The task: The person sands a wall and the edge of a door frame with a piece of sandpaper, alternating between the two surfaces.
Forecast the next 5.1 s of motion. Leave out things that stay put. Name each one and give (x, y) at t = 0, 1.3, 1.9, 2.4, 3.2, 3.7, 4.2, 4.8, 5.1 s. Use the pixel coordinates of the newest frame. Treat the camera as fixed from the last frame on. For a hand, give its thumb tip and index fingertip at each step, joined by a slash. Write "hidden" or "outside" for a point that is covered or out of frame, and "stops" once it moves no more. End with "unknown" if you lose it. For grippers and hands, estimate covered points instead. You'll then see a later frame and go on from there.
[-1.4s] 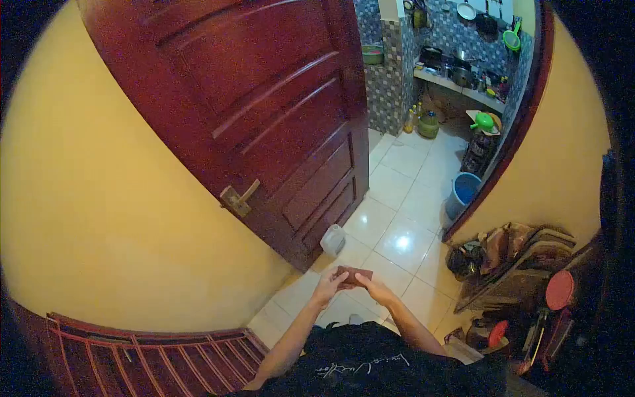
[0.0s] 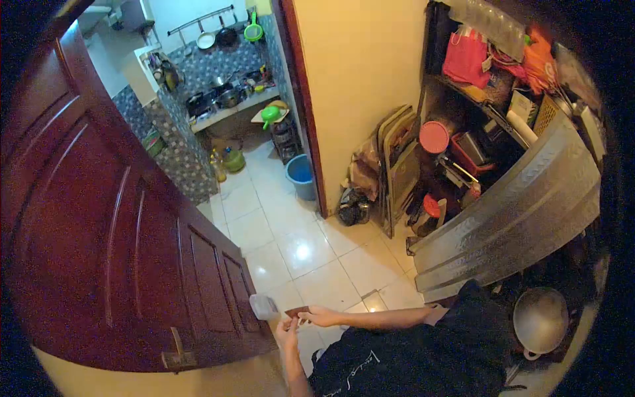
brown sandpaper piece: (297, 314) (413, 188) (399, 121) (320, 31) (305, 6) (306, 9) (305, 14) stops
left hand: (295, 318)/(292, 319) (347, 151)/(345, 153) (309, 26)/(287, 19) (303, 32)/(287, 27) (301, 34)/(287, 28) (300, 36)/(286, 29) (274, 34)/(281, 32) (274, 33)/(278, 34) (276, 32)/(283, 33)
right hand: (298, 316)/(290, 312) (416, 188)/(410, 186) (398, 120)/(397, 119) (326, 36)/(316, 26) (303, 16)/(301, 1) (302, 17)/(304, 3) outside (296, 28)/(298, 14) outside

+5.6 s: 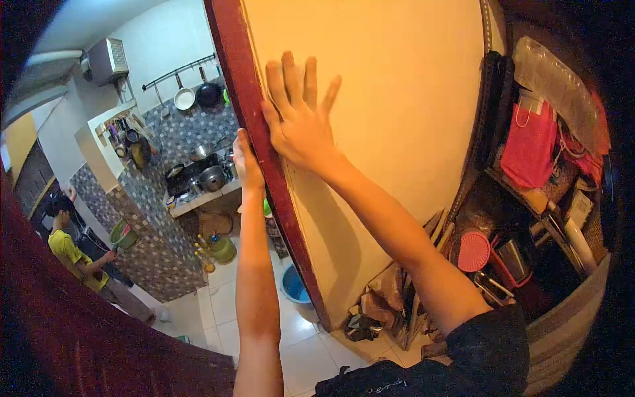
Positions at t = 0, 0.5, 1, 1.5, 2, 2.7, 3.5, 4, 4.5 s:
brown sandpaper piece: (283, 87) (267, 45) (273, 63) (280, 81) (272, 60) hidden hidden (281, 78) (281, 105)
right hand: (260, 96)/(267, 57) (243, 67)/(256, 23) outside (264, 98)/(263, 58) (260, 84)/(259, 45) (245, 34)/outside (243, 20)/outside (268, 98)/(266, 61) (270, 129)/(266, 92)

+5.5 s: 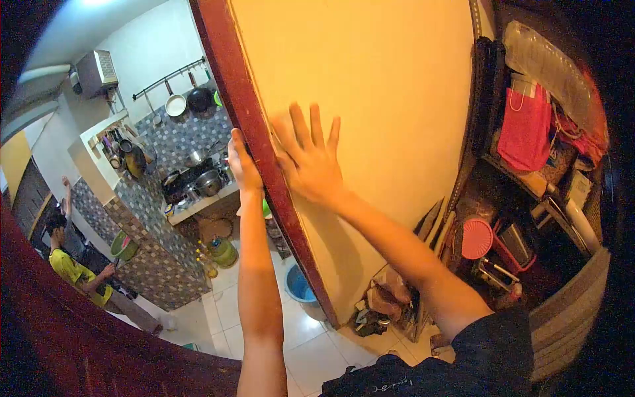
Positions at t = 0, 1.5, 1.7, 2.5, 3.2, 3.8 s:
brown sandpaper piece: (291, 134) hidden (261, 25) (277, 38) (292, 52) (292, 93)
right hand: (275, 144)/(272, 107) outside (247, 49)/(252, 11) unknown

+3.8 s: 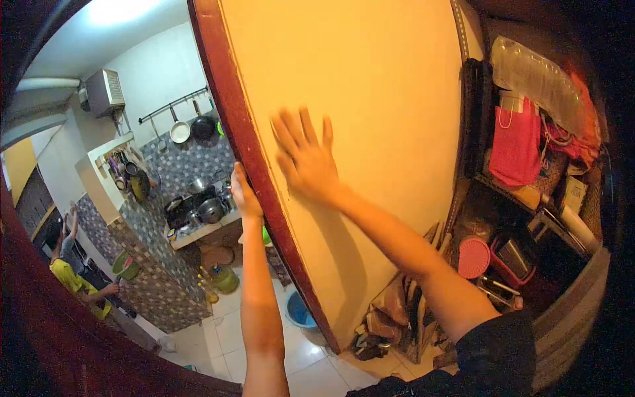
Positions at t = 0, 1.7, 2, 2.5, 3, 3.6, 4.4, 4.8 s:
brown sandpaper piece: (288, 131) hidden (288, 130) (370, 311) (377, 335) (402, 315) (416, 322) (416, 329)
left hand: (234, 167)/(249, 163) (231, 166)/(249, 160) (227, 167)/(240, 156) (265, 257)/(267, 250) (371, 334)/(369, 333) (395, 320)/(391, 321) (412, 327)/(415, 327) (409, 335)/(408, 338)
right hand: (278, 151)/(277, 115) outside (279, 153)/(279, 118) (373, 313)/(366, 307) (383, 330)/(377, 332) (412, 307)/(413, 314) (419, 321)/(417, 328) (418, 319)/(414, 326)

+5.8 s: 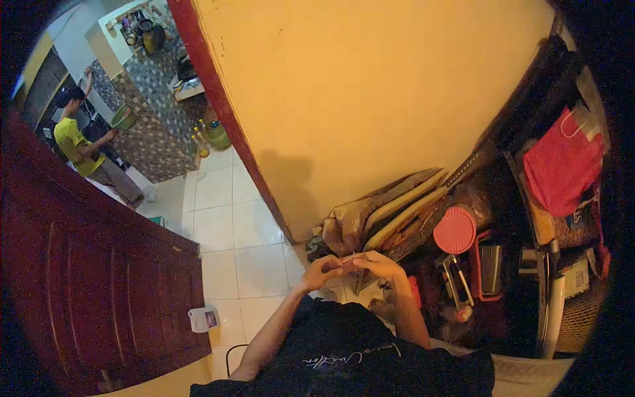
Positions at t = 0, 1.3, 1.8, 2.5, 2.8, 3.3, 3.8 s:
brown sandpaper piece: (349, 263) (305, 209) (293, 204) (253, 85) (240, 61) (239, 49) (228, 31)
left hand: (341, 271)/(340, 265) (256, 93)/(224, 57) (252, 102)/(228, 61) (251, 107)/(205, 79) (243, 119)/(220, 77) stops
right hand: (353, 262)/(345, 262) (314, 204)/(308, 209) (302, 200)/(298, 205) (248, 105)/(247, 80) (227, 80)/(226, 49) (219, 71)/(232, 35) (208, 57)/(217, 18)

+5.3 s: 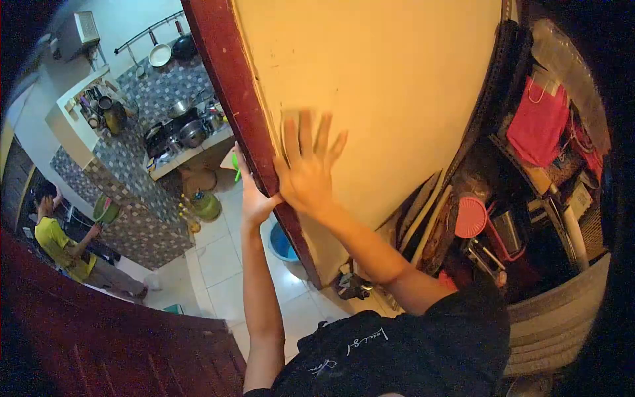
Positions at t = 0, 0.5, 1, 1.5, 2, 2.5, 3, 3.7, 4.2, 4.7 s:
brown sandpaper piece: (299, 132) (285, 57) (333, 240) (314, 259) (287, 276) (286, 272) (295, 273) (319, 275) (334, 266) (344, 248)
left hand: (293, 192)/(236, 144) (294, 192)/(239, 145) (291, 207)/(257, 188) (310, 267)/(306, 264) (287, 279)/(284, 282) (285, 281)/(285, 285) (294, 279)/(293, 284) (305, 273)/(311, 281) (316, 270)/(321, 274) (326, 251)/(314, 244)
right hand: (273, 147)/(288, 106) (272, 95)/(281, 48) (342, 248)/(334, 234) (322, 259)/(316, 260) (294, 268)/(288, 271) (290, 267)/(287, 270) (303, 276)/(296, 271) (325, 282)/(316, 273) (345, 278)/(327, 267) (358, 260)/(337, 250)

